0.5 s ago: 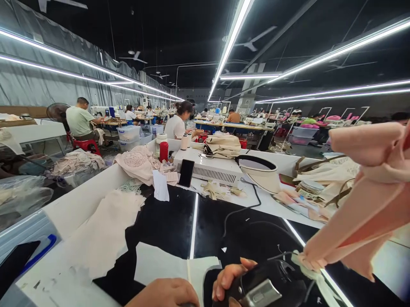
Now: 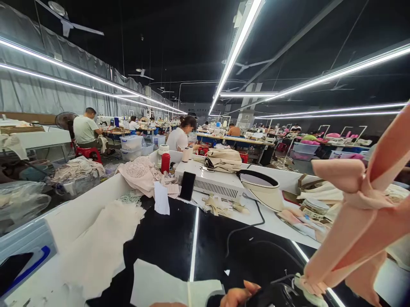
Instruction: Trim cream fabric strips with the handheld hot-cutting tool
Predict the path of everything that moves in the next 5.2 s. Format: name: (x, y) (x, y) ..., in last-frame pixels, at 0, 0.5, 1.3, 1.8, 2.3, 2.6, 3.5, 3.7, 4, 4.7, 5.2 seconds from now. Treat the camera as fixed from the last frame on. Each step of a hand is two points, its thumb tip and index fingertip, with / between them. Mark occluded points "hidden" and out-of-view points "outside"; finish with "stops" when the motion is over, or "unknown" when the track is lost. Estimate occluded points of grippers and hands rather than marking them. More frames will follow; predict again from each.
black handheld hot-cutting tool: hidden outside outside outside outside outside (285, 290) (284, 291) (282, 290) (283, 291) (287, 300)
cream fabric piece: (172, 292) (172, 292) (169, 293) (170, 293) (171, 292) (173, 297) outside outside outside (153, 306) (152, 304)

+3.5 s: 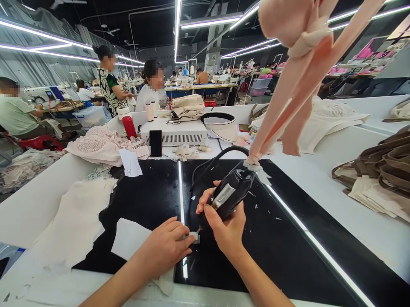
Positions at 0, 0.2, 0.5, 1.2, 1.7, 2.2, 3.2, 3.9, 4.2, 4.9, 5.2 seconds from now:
black handheld hot-cutting tool: (228, 193) (227, 193) (226, 194) (226, 194) (228, 198) (229, 199) (233, 202) (218, 193) (229, 194) (223, 201) (232, 199)
left hand: (192, 248)/(195, 240) (190, 245)/(193, 236) (189, 245)/(193, 236) (187, 245)/(193, 235) (188, 244)/(194, 234) (188, 241)/(193, 232) (181, 242)/(190, 240) stops
right hand: (201, 200)/(213, 187) (202, 201)/(213, 190) (202, 201)/(213, 192) (202, 200)/(212, 192) (204, 205)/(215, 190) (204, 202)/(215, 189) (205, 207)/(218, 192) (195, 198)/(205, 186) (203, 200)/(215, 186) (197, 209)/(208, 194) (205, 205)/(217, 191)

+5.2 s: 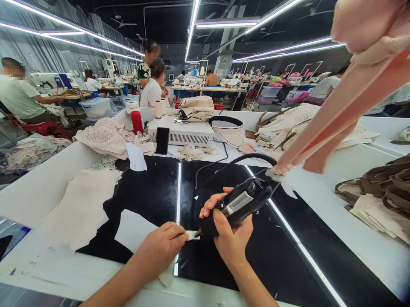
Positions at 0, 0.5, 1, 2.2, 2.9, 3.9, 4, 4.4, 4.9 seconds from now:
black handheld hot-cutting tool: (239, 202) (236, 206) (246, 227) (232, 209) (220, 204) (216, 208) (215, 207) (208, 202) (231, 215)
cream fabric piece: (145, 235) (146, 236) (154, 233) (158, 234) stops
left hand: (182, 240)/(190, 239) (172, 238)/(181, 234) (164, 246)/(179, 243) (190, 284)/(191, 250) (188, 282)/(188, 252) (180, 268)/(181, 248) (180, 268)/(181, 249) (180, 269)/(181, 249) (154, 244)/(167, 238)
right hand: (211, 205)/(224, 193) (208, 209)/(222, 195) (211, 226)/(230, 211) (203, 211)/(218, 198) (194, 207)/(206, 197) (189, 211)/(201, 202) (188, 210)/(201, 198) (184, 206)/(195, 196) (203, 216)/(215, 200)

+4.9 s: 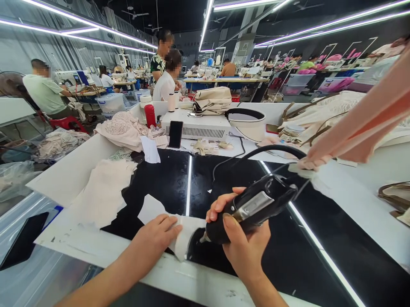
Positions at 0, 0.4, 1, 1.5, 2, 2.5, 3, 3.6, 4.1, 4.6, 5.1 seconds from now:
black handheld hot-cutting tool: (252, 207) (270, 220) (268, 222) (271, 227) (270, 218) (260, 214) (252, 209) (244, 202) (251, 211) (254, 215) (252, 202)
cream fabric piece: (173, 224) (180, 236) (176, 234) (176, 234) (174, 234) (174, 235) (174, 235) (174, 236) (185, 250) stops
left hand: (168, 231)/(180, 227) (175, 240)/(180, 228) (203, 253)/(207, 250) (194, 249)/(202, 244) (190, 250)/(200, 247) (190, 247)/(202, 247) (190, 248)/(203, 246) (191, 248)/(203, 246) (189, 241)/(194, 241) (182, 242)/(190, 238) (184, 243)/(192, 238)
right hand: (222, 207)/(234, 192) (237, 220)/(247, 202) (231, 219)/(243, 203) (232, 222)/(245, 204) (230, 215)/(240, 198) (220, 211)/(231, 197) (214, 205)/(225, 192) (209, 200)/(221, 187) (213, 210)/(224, 194) (214, 213)/(226, 196) (209, 200)/(219, 188)

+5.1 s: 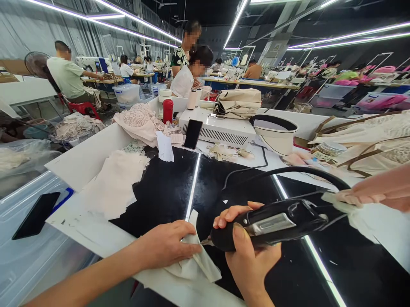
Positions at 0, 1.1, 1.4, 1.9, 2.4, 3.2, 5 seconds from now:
black handheld hot-cutting tool: (272, 223) (258, 206) (251, 202) (305, 200) stops
cream fabric piece: (190, 260) (191, 259) (191, 258) (194, 250) (212, 220) (204, 171) (203, 170)
left hand: (191, 251)/(199, 248) (191, 252)/(201, 248) (191, 254)/(201, 248) (191, 226)/(196, 226) (204, 205)/(211, 207) (190, 175)/(195, 169) (131, 178)/(125, 185)
right hand: (233, 216)/(247, 205) (224, 200)/(242, 192) (220, 199)/(237, 190) (267, 237)/(294, 238) (187, 200)/(186, 209) (212, 171)/(208, 168) (158, 192)/(157, 189)

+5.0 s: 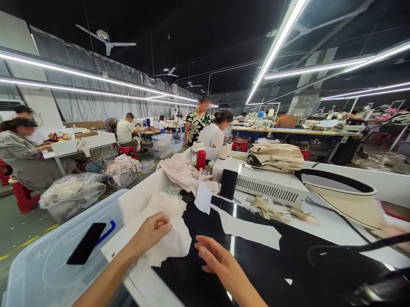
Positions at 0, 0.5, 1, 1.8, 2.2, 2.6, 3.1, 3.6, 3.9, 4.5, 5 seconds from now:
black handheld hot-cutting tool: (378, 290) (378, 290) (378, 290) (378, 290) (378, 290) outside (354, 285) (356, 290) (354, 290) stops
cream fabric piece: (170, 237) (196, 277) (224, 298) outside outside outside outside outside stops
left hand: (174, 223)/(165, 229) (200, 253)/(190, 261) (224, 294)/(224, 288) outside outside outside outside outside outside outside outside

